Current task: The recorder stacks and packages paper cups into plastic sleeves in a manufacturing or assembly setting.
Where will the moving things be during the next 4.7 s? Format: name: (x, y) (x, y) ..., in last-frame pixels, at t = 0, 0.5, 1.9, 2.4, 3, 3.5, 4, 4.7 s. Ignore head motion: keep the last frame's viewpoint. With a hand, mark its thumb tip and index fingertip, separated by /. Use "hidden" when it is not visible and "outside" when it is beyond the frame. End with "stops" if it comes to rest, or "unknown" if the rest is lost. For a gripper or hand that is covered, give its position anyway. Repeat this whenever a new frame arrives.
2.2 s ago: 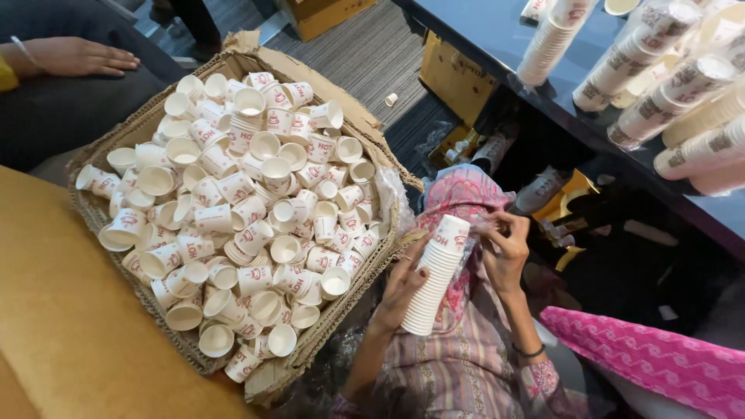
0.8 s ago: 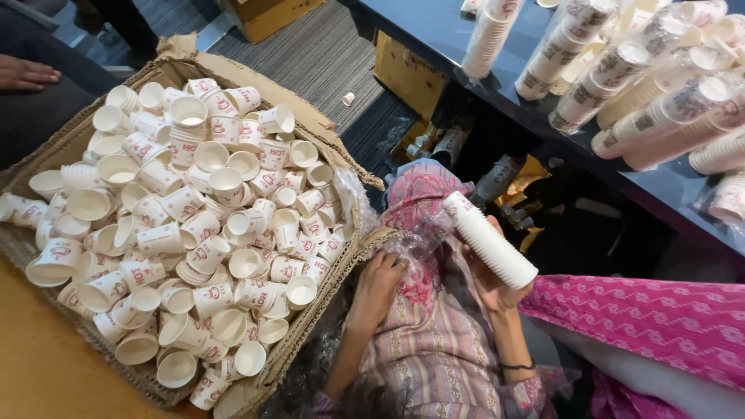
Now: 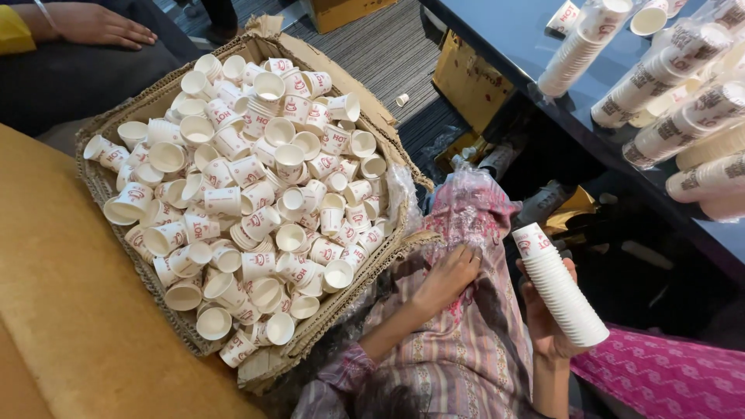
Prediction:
tall stack of white paper cups: (560, 286) (511, 313) (496, 303) (501, 298) (503, 296) (490, 288) (475, 285) (469, 282)
clear plastic sleeve: (468, 212) (438, 219) (461, 229) (475, 230) (468, 229) (458, 229) (455, 244) (453, 249)
left hand: (458, 270)/(473, 256) (464, 245)/(467, 239) (466, 240)/(473, 229) (476, 249)/(487, 237) (475, 257)/(469, 243) (475, 264)/(470, 257) (468, 263)/(468, 250) (467, 264)/(460, 257)
right hand: (582, 296)/(561, 263) (559, 335)/(512, 281) (523, 315)/(495, 271) (539, 340)/(509, 269) (515, 307)/(506, 265) (498, 307)/(509, 276) (486, 303)/(487, 277) (475, 302)/(480, 269)

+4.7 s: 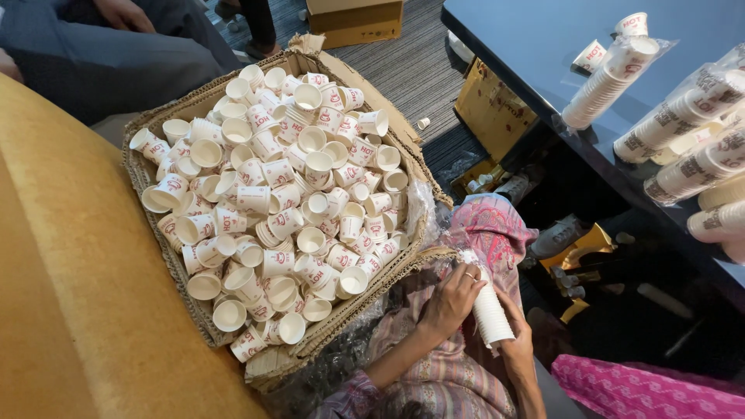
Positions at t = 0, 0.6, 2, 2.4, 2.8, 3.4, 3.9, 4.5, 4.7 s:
tall stack of white paper cups: (485, 300) (497, 294) (464, 277) (527, 247) (657, 161) (676, 129) (674, 141) stops
clear plastic sleeve: (471, 265) (488, 266) (461, 273) (528, 244) (660, 158) (678, 126) (676, 139) stops
left hand: (484, 283)/(477, 275) (492, 306)/(497, 297) (474, 305)/(482, 283) (500, 322)/(505, 294) (441, 299)/(437, 277) (417, 273)/(412, 252) (398, 277)/(398, 257) (332, 275)/(331, 256) (323, 263)/(315, 240)
right hand: (489, 322)/(495, 289) (503, 325)/(519, 301) (490, 319)/(488, 304) (531, 271)/(526, 249) (609, 178)/(677, 175) (627, 161)/(692, 153) (593, 197)/(623, 185) (323, 246)/(312, 217) (336, 247)/(337, 219)

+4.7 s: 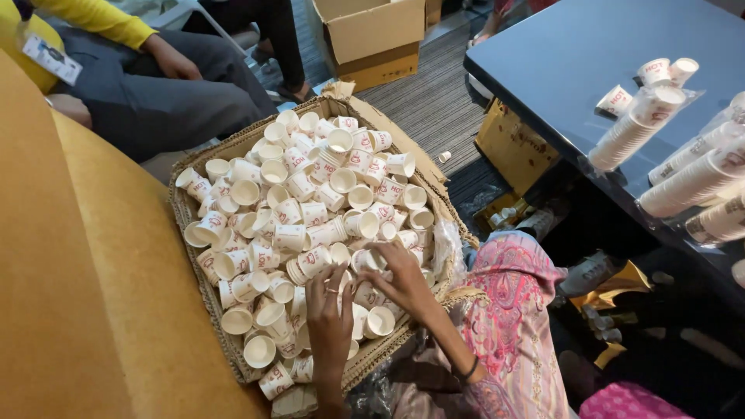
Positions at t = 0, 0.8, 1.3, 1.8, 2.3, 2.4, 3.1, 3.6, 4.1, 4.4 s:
short stack of white paper cups: hidden (353, 267) (359, 269) (375, 272) (370, 271) (378, 274) (345, 264) (372, 273) (360, 267) (360, 268)
left hand: (349, 289)/(342, 266) (367, 286)/(342, 263) (367, 285)/(345, 260) (383, 289)/(363, 262) (381, 286)/(357, 261) (387, 288)/(366, 260) (357, 280)/(328, 261) (378, 287)/(356, 262) (371, 283)/(347, 259) (371, 282)/(346, 258)
right hand: (362, 274)/(363, 247) (379, 277)/(381, 246) (383, 281)/(387, 263) (384, 292)/(376, 240) (386, 277)/(393, 235) (390, 281)/(393, 238) (367, 283)/(364, 250) (387, 269)/(389, 238) (390, 271)/(390, 236) (408, 281)/(401, 253)

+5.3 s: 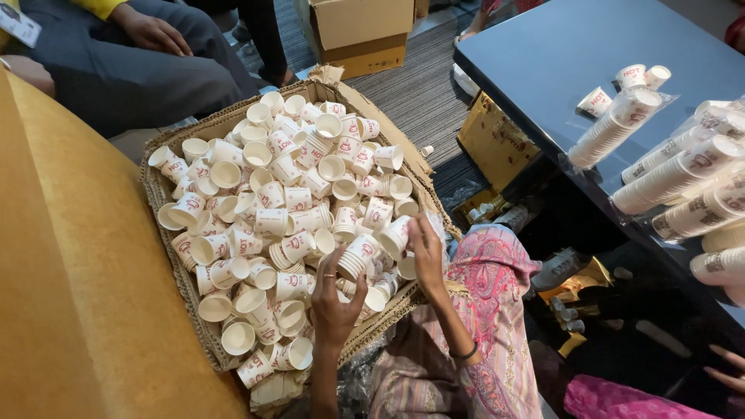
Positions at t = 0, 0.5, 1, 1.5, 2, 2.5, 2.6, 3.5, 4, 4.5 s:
short stack of white paper cups: (357, 256) (355, 263) (355, 268) (365, 272) (358, 267) (355, 271) (362, 271) (350, 262) (368, 269) (373, 273)
left hand: (360, 275)/(339, 247) (366, 277)/(345, 243) (364, 276)/(343, 245) (377, 286)/(351, 239) (365, 280)/(348, 247) (364, 283)/(346, 249) (369, 284)/(349, 247) (358, 278)/(334, 243) (374, 279)/(356, 247) (380, 288)/(367, 246)
right hand: (409, 224)/(402, 220) (376, 234)/(372, 219) (386, 247)/(388, 221) (382, 241)/(382, 248) (385, 269)/(384, 247) (380, 257)/(378, 230) (382, 259)/(372, 231) (389, 273)/(392, 241) (413, 225)/(417, 208) (395, 240)/(391, 236)

